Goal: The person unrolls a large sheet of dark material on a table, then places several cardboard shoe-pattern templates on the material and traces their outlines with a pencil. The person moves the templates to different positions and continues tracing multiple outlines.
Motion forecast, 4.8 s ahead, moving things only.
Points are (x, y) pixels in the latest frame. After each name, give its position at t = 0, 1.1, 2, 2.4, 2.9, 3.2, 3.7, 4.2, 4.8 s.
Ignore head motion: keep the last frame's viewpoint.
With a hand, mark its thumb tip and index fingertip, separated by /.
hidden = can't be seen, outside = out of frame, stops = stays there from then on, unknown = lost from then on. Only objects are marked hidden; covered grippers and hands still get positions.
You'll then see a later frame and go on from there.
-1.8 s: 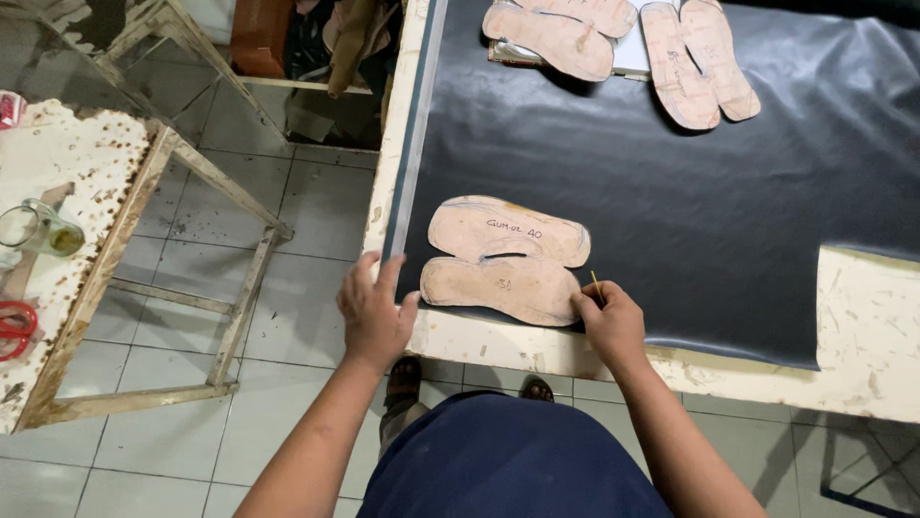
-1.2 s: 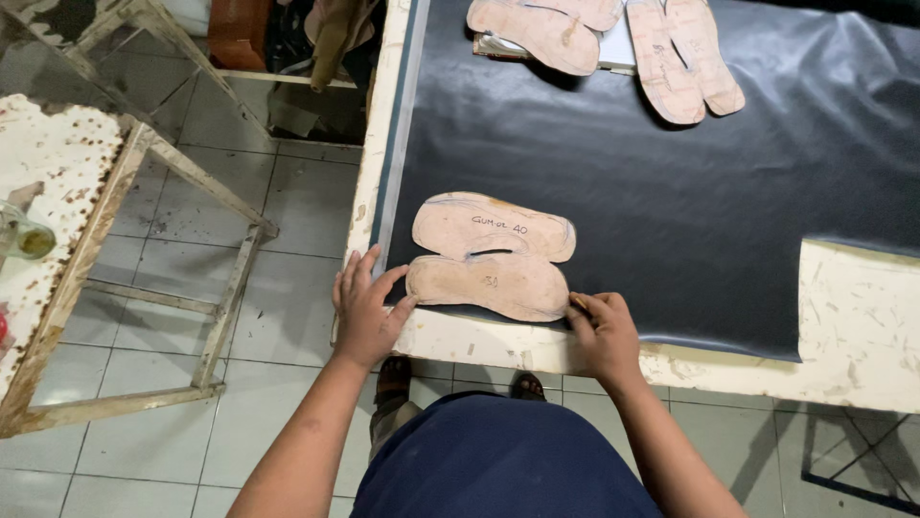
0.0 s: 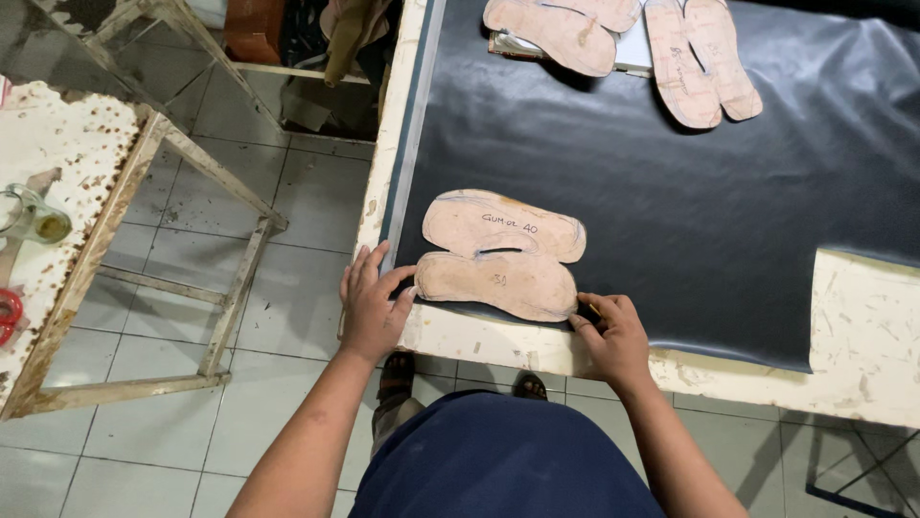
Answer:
left hand: (411, 294)/(412, 271) (416, 295)/(414, 272) (416, 296)/(413, 273) (418, 295)/(415, 272) (399, 275)/(369, 249) (392, 273)/(369, 247) (387, 282)/(373, 255) (496, 342)/(503, 306) (497, 344)/(502, 310)

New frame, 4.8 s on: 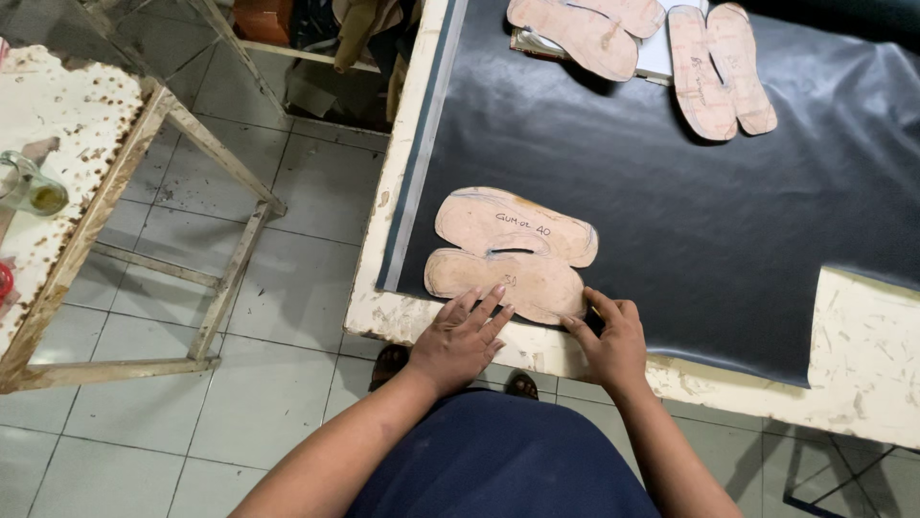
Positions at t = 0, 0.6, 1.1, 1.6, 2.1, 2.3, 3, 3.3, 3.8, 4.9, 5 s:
thin yellow pencil: hidden hidden hidden hidden hidden hidden hidden hidden (599, 227) (583, 327) (572, 326)
left hand: (501, 344)/(508, 309) (494, 337)/(507, 304) (510, 333)/(506, 302) (510, 346)/(507, 338) (508, 327)/(508, 328) (502, 322)/(505, 320) (497, 324)/(502, 318) (497, 323)/(503, 316) (499, 326)/(505, 316) (517, 295)/(511, 301) (516, 275)/(511, 294)
right hand: (565, 321)/(589, 292) (585, 299)/(587, 284) (494, 288)/(495, 282) (479, 301)/(476, 295) (421, 266)/(425, 264) (435, 245)/(434, 243) (442, 197)/(446, 193) (481, 185)/(483, 181) (600, 227)/(605, 221) (585, 335)/(586, 328) (574, 337)/(575, 328)

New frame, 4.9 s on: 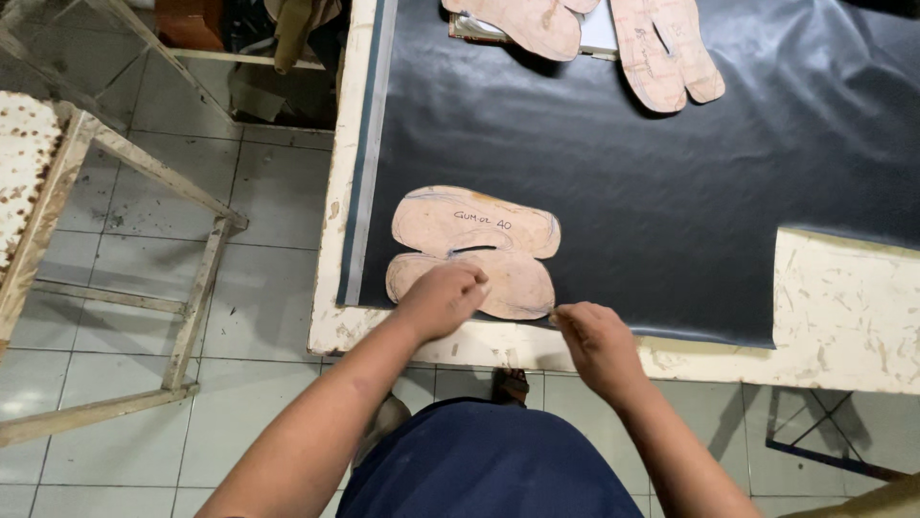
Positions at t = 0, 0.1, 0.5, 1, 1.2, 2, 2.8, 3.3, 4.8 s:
cardboard shoe template marked Gumul 40: (473, 252) (472, 252) (476, 249) (474, 250) (470, 251) (473, 253) (617, 261) (624, 272) (623, 275)
thin yellow pencil: (553, 314) (543, 314) (512, 284) (475, 247) (465, 250) hidden (709, 307) (700, 309) (715, 324)
left hand: (485, 289)/(480, 296) (482, 269)/(480, 287) (476, 243)/(484, 282) (471, 305)/(477, 303) (474, 303)/(478, 301) (470, 307)/(475, 302) (518, 320)/(519, 304) (549, 317)/(545, 288) (542, 318)/(534, 289)
right hand: (556, 322)/(557, 314) (545, 325)/(546, 316) (464, 313)/(457, 304) (495, 245)/(492, 242) (479, 243)/(477, 242) (516, 243)/(510, 246) (688, 305)/(698, 289) (687, 318)/(696, 295) (692, 330)/(694, 309)

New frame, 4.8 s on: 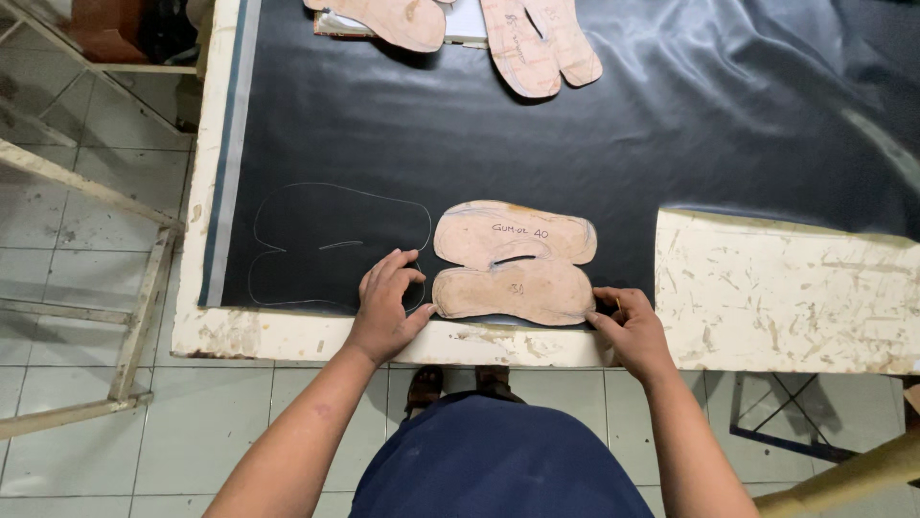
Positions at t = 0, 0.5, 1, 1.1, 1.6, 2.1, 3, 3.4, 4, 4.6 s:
thin yellow pencil: (612, 308) (615, 305) (612, 304) (611, 304) (608, 303) (512, 259) hidden hidden hidden (596, 218)
left hand: (430, 310)/(420, 281) (431, 309)/(430, 285) (432, 307)/(432, 283) (432, 307)/(432, 283) (429, 311)/(439, 296) (503, 327)/(496, 296) (500, 331)/(503, 327) (501, 323)/(498, 315) (500, 319)/(502, 302) (497, 326)/(507, 302)
right hand: (589, 315)/(595, 294) (589, 315)/(593, 297) (593, 315)/(595, 296) (593, 314)/(594, 293) (591, 313)/(593, 293) (534, 265)/(533, 259) (428, 276)/(436, 271) (469, 259)/(476, 257) (448, 202)/(452, 196) (594, 220)/(597, 216)

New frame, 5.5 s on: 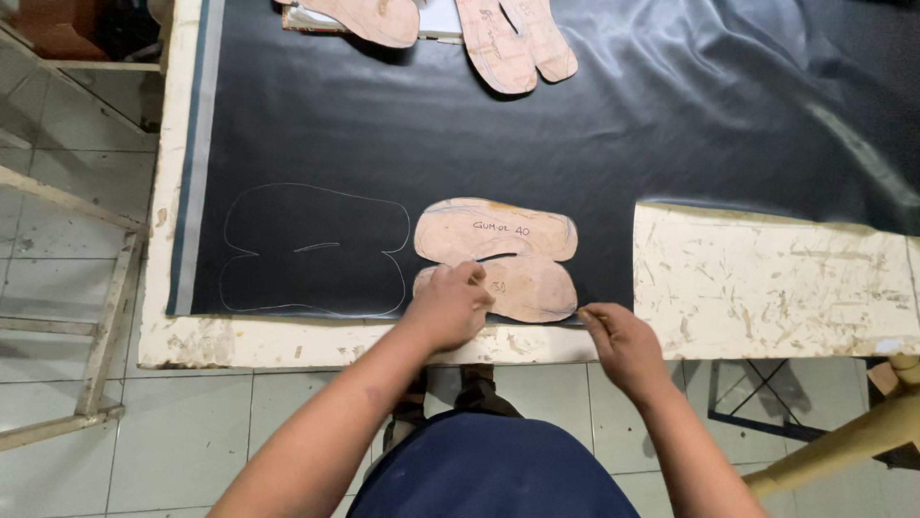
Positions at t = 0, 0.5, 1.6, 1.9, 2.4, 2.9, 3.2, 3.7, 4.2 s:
cardboard shoe template marked Gumul 40: (496, 259) (496, 259) (495, 255) (496, 261) (495, 261) (504, 263) (498, 189) (352, 138) (342, 142)
thin yellow pencil: (581, 312) hidden (484, 259) hidden hidden hidden (579, 238) (457, 178) (450, 183)
left hand: (484, 314)/(489, 307) (483, 248)/(487, 280) (457, 306)/(478, 295) (459, 306)/(475, 296) (459, 307)/(470, 297) (460, 296)/(468, 283) (313, 215)/(311, 196) (264, 186)/(251, 155) (260, 189)/(252, 163)
right hand: (584, 316)/(586, 310) (483, 319)/(482, 310) (496, 258)/(494, 256) (525, 250)/(529, 247) (537, 255)/(535, 257) (573, 292)/(574, 297) (552, 236)/(559, 232) (430, 184)/(444, 176) (427, 193)/(439, 176)

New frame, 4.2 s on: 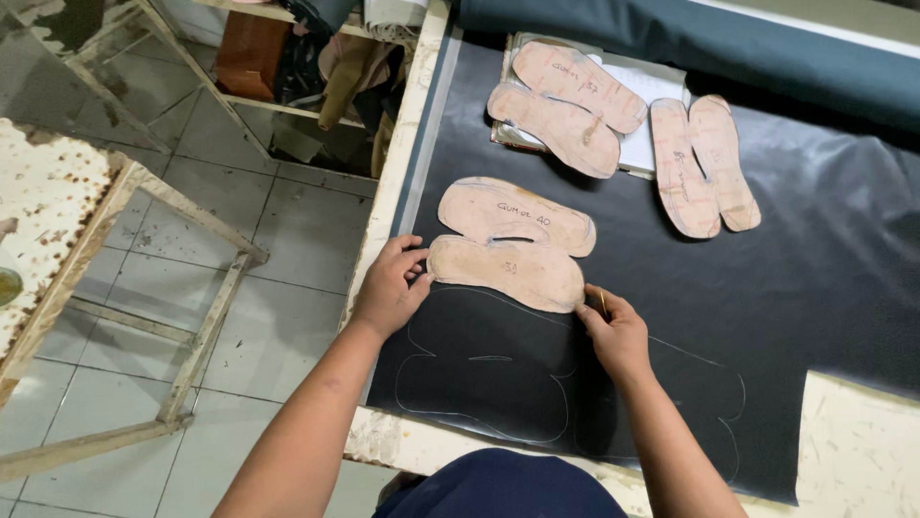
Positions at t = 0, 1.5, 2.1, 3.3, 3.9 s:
left hand: (430, 278)/(428, 252) (427, 277)/(428, 255) (550, 342)/(532, 295) (553, 345)/(561, 314) (549, 363)/(538, 307)
right hand: (579, 306)/(588, 288) (575, 314)/(586, 292) (575, 296)/(583, 285) (424, 257)/(429, 256) (461, 227)/(464, 224)

